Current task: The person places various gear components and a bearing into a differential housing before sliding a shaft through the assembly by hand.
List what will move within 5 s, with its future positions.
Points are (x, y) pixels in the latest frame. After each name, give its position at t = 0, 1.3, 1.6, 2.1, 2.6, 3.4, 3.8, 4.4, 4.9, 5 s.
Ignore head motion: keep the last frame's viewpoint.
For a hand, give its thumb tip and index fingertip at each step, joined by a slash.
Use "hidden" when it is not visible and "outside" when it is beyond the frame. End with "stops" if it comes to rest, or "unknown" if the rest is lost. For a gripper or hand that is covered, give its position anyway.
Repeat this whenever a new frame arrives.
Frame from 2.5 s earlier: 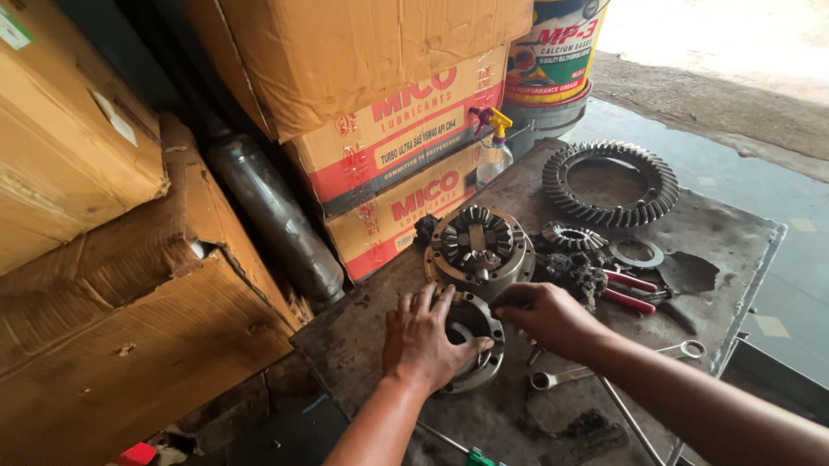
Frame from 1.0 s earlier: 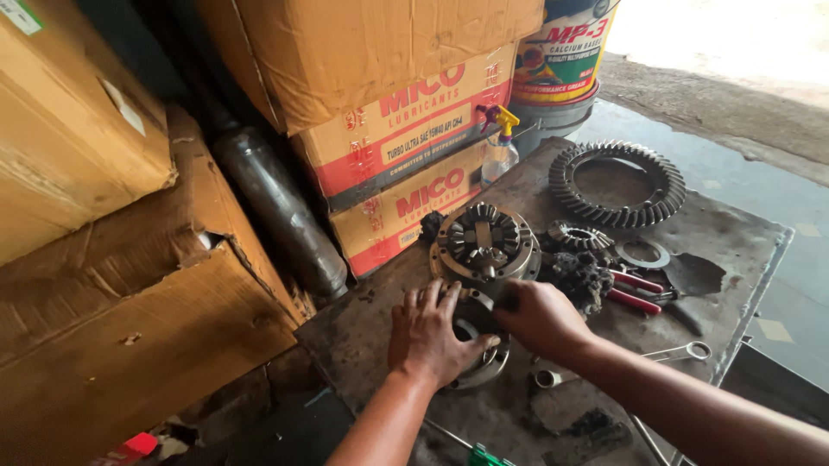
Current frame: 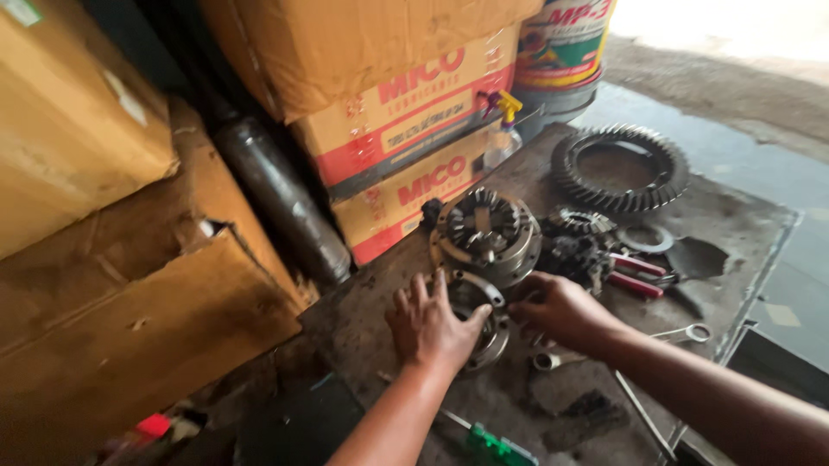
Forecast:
small dark scrap of sandpaper: (526, 295) (520, 287) (496, 266) (495, 288) (485, 268) (489, 273) (484, 276) (495, 275) (520, 294) (511, 302)
left hand: (488, 314)/(435, 271) (446, 283)/(426, 270) (467, 296)/(435, 264) (458, 298)/(431, 260) (456, 304)/(428, 264) stops
right hand: (512, 308)/(512, 303) (506, 305)/(508, 292) (485, 289)/(489, 276) (483, 293)/(485, 284) (478, 290)/(481, 280) (479, 290)/(476, 278) (478, 289)/(476, 277) (487, 287)/(482, 279) (502, 307)/(503, 301) (497, 315)/(499, 308)

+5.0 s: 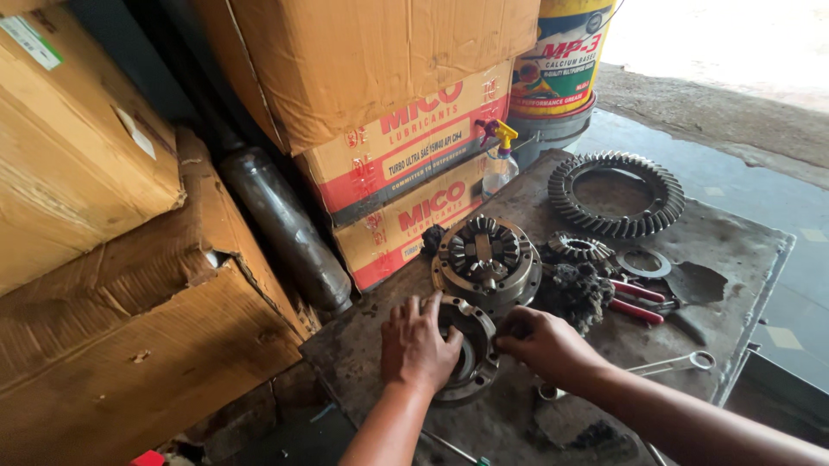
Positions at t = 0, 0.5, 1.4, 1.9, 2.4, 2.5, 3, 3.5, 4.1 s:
small dark scrap of sandpaper: (513, 329) (510, 325) (496, 307) (512, 318) (499, 316) (509, 323) (484, 292) stops
right hand: (499, 342)/(501, 335) (495, 342)/(498, 339) (487, 325)/(499, 318) (490, 327)/(501, 317) (484, 326)/(494, 315) (488, 332)/(495, 319) (482, 311)/(480, 300) stops

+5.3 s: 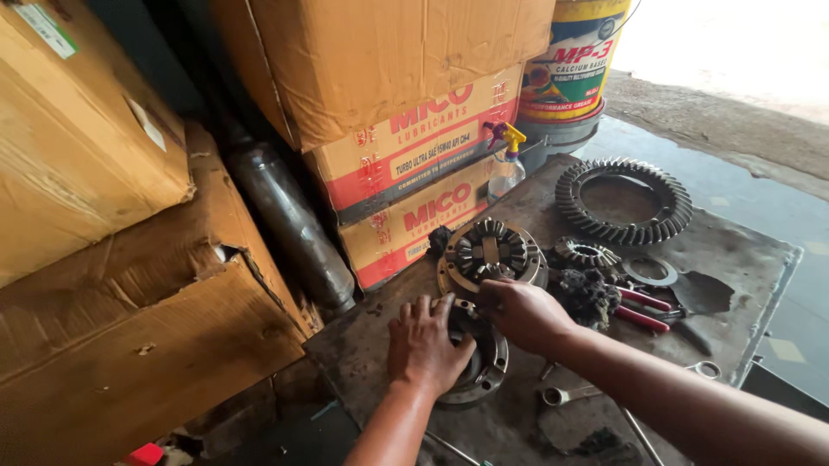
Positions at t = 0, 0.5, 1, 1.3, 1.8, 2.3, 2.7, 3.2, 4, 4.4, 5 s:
small dark scrap of sandpaper: (488, 298) (511, 328) (540, 302) (509, 318) (504, 324) (513, 340) (530, 301) stops
left hand: (470, 339)/(444, 294) (464, 335)/(441, 295) (460, 329)/(442, 296) (459, 328)/(440, 294) (458, 328)/(437, 295) (455, 326)/(436, 295) (430, 312)/(424, 298) (456, 334)/(440, 298) (390, 307)/(380, 311) (393, 300)/(379, 311) (410, 331)/(395, 330)
right hand: (486, 313)/(481, 302) (500, 341)/(497, 333) (523, 319)/(521, 316) (494, 336)/(497, 328) (493, 338)/(495, 329) (501, 350)/(499, 340) (511, 313)/(515, 308) (519, 306)/(525, 303) (513, 312)/(517, 308) (510, 315)/(513, 310) (515, 314)/(522, 309)

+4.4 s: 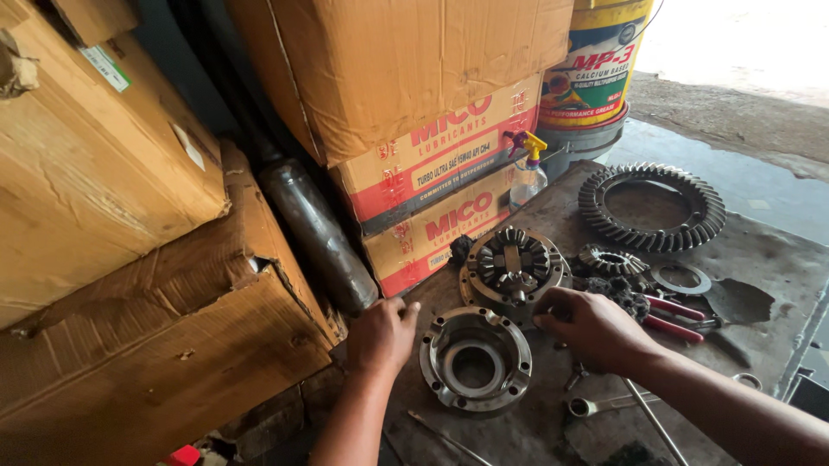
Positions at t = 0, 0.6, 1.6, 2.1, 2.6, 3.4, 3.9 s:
small dark scrap of sandpaper: (556, 309) (561, 307) (540, 319) (534, 330) (532, 328) (530, 340) (539, 334)
left hand: (417, 304)/(404, 315) (435, 335)/(420, 334) (509, 334)/(482, 353) (469, 329)/(439, 313) (454, 323)/(437, 317) stops
right hand: (534, 320)/(538, 316) (540, 320)/(547, 315) (528, 332)/(526, 323) (521, 344)/(523, 336) (518, 343)/(521, 334) (523, 360)/(517, 353) (511, 353)/(519, 358)

